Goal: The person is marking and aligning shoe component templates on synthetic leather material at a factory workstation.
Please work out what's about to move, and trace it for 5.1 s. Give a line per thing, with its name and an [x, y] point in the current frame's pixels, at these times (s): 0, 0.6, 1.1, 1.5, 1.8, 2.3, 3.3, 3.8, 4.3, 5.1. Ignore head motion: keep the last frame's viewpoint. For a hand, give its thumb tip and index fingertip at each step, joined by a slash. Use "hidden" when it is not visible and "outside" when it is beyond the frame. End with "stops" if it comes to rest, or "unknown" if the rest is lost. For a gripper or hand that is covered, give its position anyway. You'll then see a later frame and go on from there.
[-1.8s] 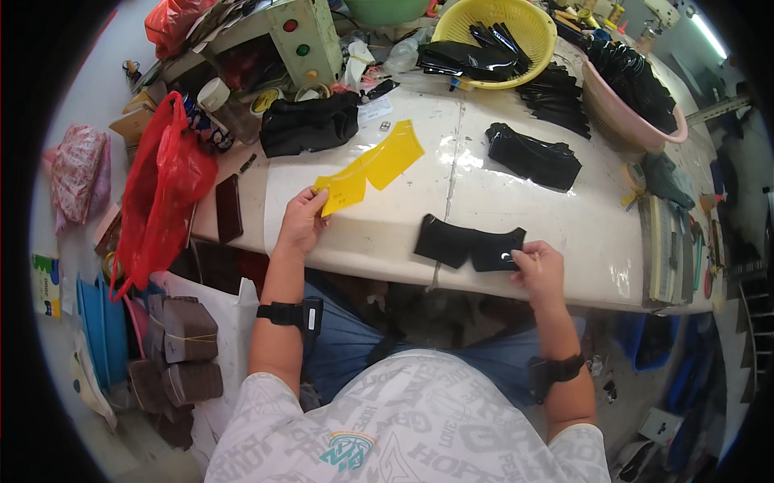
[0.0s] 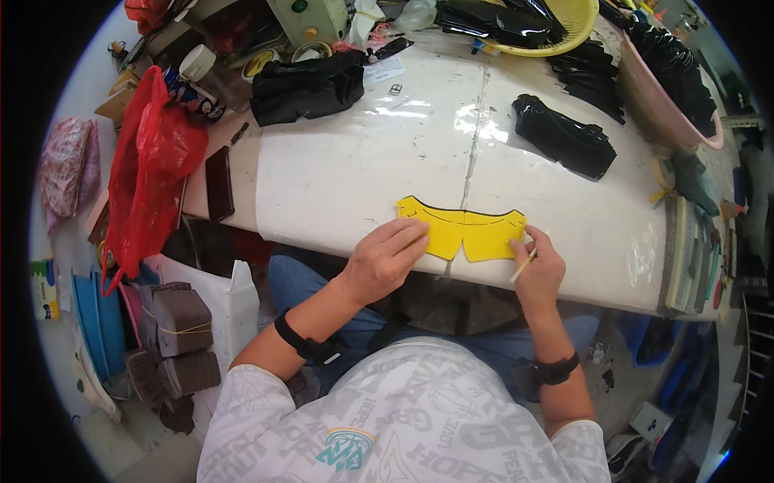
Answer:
thin marking pen: [524, 266] [525, 262] [525, 262] [524, 261] [523, 260] [522, 254] [522, 246] [523, 252] [523, 257] [458, 227]
left hand: [413, 250]/[424, 237] [411, 246]/[422, 236] [412, 246]/[422, 236] [413, 246]/[421, 236] [414, 246]/[420, 236] [414, 246]/[421, 236] [415, 245]/[420, 237] [414, 248]/[424, 238] [421, 256]/[431, 243] [428, 264]/[434, 247]

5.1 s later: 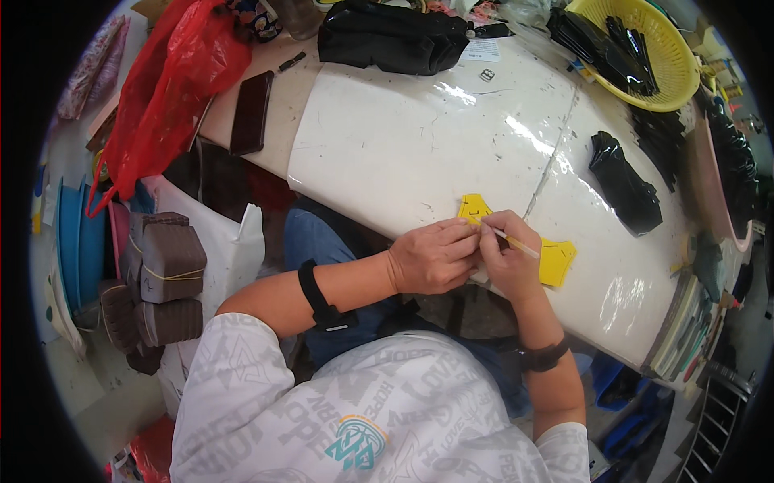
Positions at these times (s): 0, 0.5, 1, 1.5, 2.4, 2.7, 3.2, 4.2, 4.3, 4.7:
thin marking pen: [513, 242] [510, 237] [514, 238] [514, 235] [522, 238] [533, 249] [543, 257] [544, 266] [545, 268] [562, 273]
left hand: [469, 267]/[482, 253] [468, 268]/[480, 254] [471, 266]/[480, 254] [470, 267]/[480, 252] [468, 265]/[484, 248] [469, 265]/[485, 246] [467, 264]/[484, 248] [478, 267]/[505, 252] stops
right hand: [486, 227]/[487, 223] [485, 224]/[485, 221] [491, 225]/[492, 223] [492, 222]/[492, 219] [502, 225]/[502, 223] [513, 234]/[513, 233] [525, 243]/[524, 244] [524, 249]/[526, 246] [526, 249]/[527, 248] [546, 255]/[546, 254]

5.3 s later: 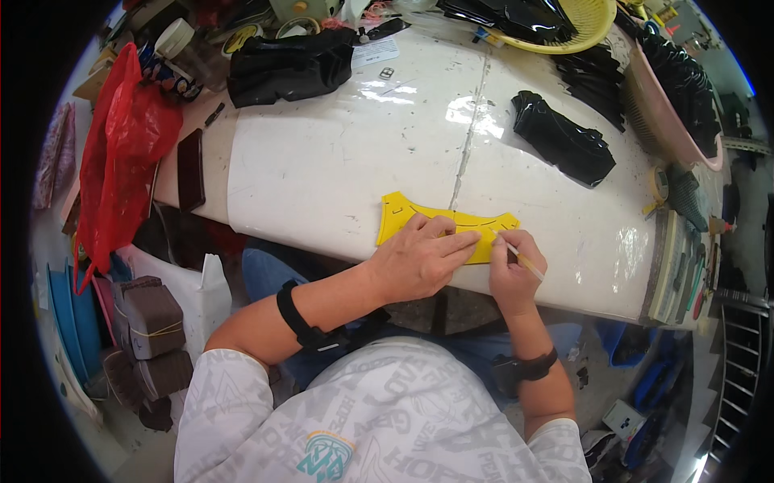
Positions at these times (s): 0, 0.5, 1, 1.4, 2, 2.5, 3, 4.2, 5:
yellow shoe pattern template: [447, 227] [447, 228] [448, 230] [449, 227] [448, 224] [437, 271] [427, 267] [421, 268] [465, 203]
black synthetic leather piece: hidden hidden hidden hidden hidden [447, 227] [447, 227] [564, 142] [565, 142]
thin marking pen: [521, 257] [518, 250] [548, 255] [532, 260] [526, 260] [510, 300] [536, 258] [601, 199] [542, 262]
left hand: [450, 264]/[472, 246] [450, 265]/[471, 247] [449, 264]/[471, 247] [446, 259]/[467, 247] [446, 256]/[460, 248] [387, 256]/[382, 213] [370, 255]/[360, 251] [368, 248]/[360, 243] [404, 172]/[405, 168]
right hand: [499, 238]/[500, 235] [497, 233]/[496, 232] [528, 232]/[525, 230] [518, 241]/[522, 234] [505, 238]/[517, 233] [494, 278]/[504, 277] [522, 238]/[531, 240] [590, 179]/[600, 181] [522, 233]/[513, 228]

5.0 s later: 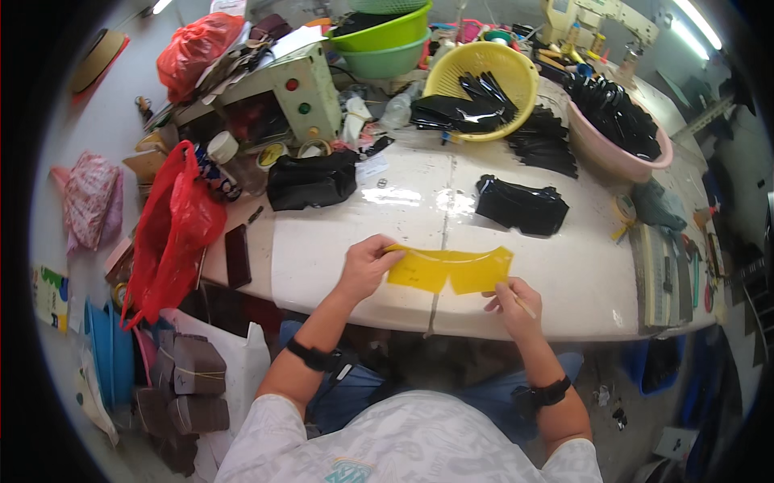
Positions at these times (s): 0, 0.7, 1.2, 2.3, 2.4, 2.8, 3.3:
yellow shoe pattern template: [449, 269] [461, 271] [484, 274] [480, 276] stops
thin marking pen: [521, 303] [527, 296] [548, 290] [543, 304] stops
left hand: [401, 253]/[401, 251] [420, 255]/[421, 253] [425, 253]/[426, 251] [427, 107]/[414, 118] [431, 107]/[420, 119] [430, 104]/[414, 112] [432, 92]/[413, 87]
right hand: [498, 284]/[492, 282] [507, 276]/[509, 276] [529, 276]/[530, 277] [526, 282]/[528, 282] stops

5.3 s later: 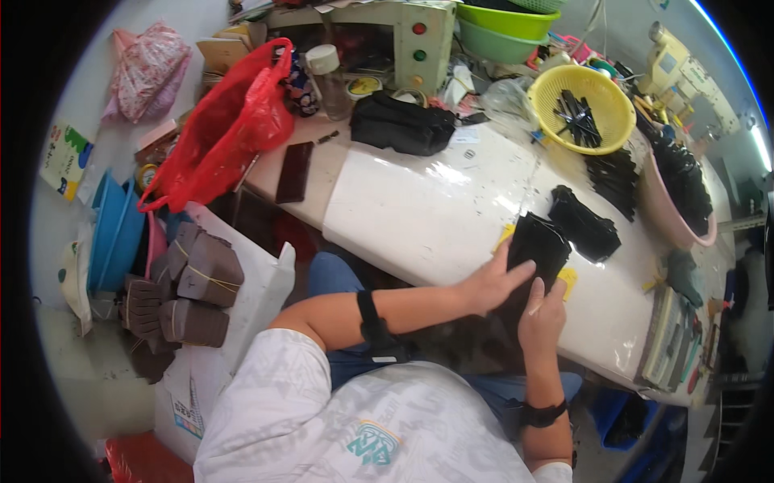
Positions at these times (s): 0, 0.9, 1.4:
stack of black leather pieces: [533, 260] [483, 236] [480, 241]
left hand: [527, 261]/[517, 237] [474, 229]/[479, 222] [461, 233]/[466, 226]
right hand: [535, 280]/[547, 277] [527, 274]/[526, 261] [528, 276]/[526, 264]

